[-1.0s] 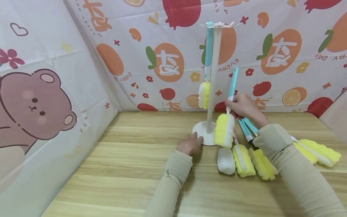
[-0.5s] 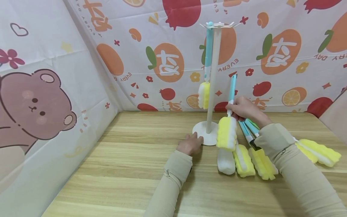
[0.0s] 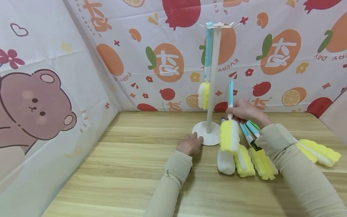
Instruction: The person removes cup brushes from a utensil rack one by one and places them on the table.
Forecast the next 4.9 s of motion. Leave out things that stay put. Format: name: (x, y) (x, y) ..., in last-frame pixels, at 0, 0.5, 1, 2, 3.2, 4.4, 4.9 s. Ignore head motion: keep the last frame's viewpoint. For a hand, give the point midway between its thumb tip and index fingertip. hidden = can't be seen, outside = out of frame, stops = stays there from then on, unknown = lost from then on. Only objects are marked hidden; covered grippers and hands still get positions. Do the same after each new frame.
yellow-white sponge brush with teal handle: (230, 119) (230, 124) (230, 130) (229, 137) (231, 139) stops
right hand: (221, 116) (222, 122) (221, 126) (220, 133) (221, 130) (219, 122) (216, 118)

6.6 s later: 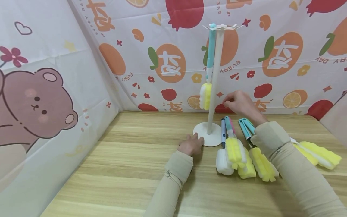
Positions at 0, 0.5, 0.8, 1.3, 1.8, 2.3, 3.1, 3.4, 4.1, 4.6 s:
yellow-white sponge brush with teal handle: (209, 73) (209, 73) (209, 73) (209, 73) (209, 73) (209, 73) (209, 73) (208, 72) (203, 71) (196, 71)
right hand: (215, 103) (211, 100) (209, 99) (207, 96) (203, 93) (194, 86) (191, 75) (192, 70) (190, 71) (184, 75)

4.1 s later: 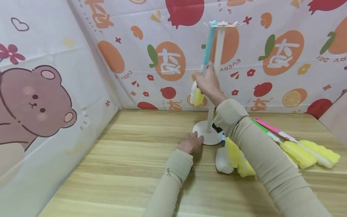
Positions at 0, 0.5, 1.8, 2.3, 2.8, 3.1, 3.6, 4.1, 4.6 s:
yellow-white sponge brush with teal handle: (203, 70) (196, 70) (202, 73) (202, 73) (202, 73) (203, 73) (205, 73) stops
right hand: (190, 69) (184, 73) (190, 72) (191, 72) (190, 72) (190, 72) (192, 71) stops

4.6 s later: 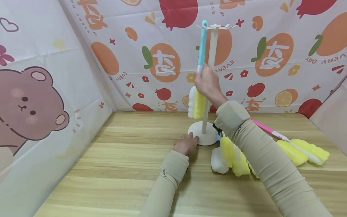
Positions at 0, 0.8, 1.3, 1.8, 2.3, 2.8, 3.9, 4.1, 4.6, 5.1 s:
yellow-white sponge brush with teal handle: (200, 72) (201, 72) (201, 73) (203, 73) (197, 83) (201, 89) (207, 91) (207, 90) (210, 89) (213, 88)
right hand: (187, 70) (188, 71) (189, 72) (190, 72) (184, 79) (187, 84) (195, 87) (195, 87) (199, 85) (201, 85)

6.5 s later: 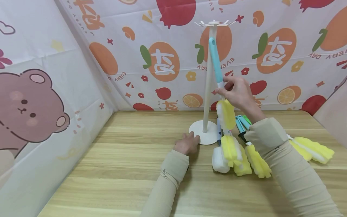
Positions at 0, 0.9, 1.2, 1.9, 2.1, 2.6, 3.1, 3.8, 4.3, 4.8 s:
yellow-white sponge brush with teal handle: (221, 88) (229, 89) (232, 89) (236, 95) (236, 96) (238, 99) (238, 103) (239, 108) (240, 111) (240, 114)
right hand: (209, 85) (217, 87) (220, 88) (224, 92) (225, 93) (227, 95) (227, 97) (228, 101) (227, 104) (227, 108)

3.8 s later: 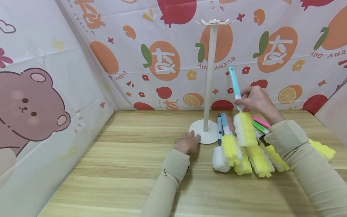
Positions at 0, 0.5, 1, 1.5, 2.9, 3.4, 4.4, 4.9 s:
yellow-white sponge brush with teal handle: (240, 107) (240, 110) (241, 114) (242, 117) (243, 128) (243, 130) (244, 136) (246, 141)
right hand: (228, 100) (227, 104) (228, 108) (228, 111) (229, 121) (229, 124) (229, 131) (230, 133)

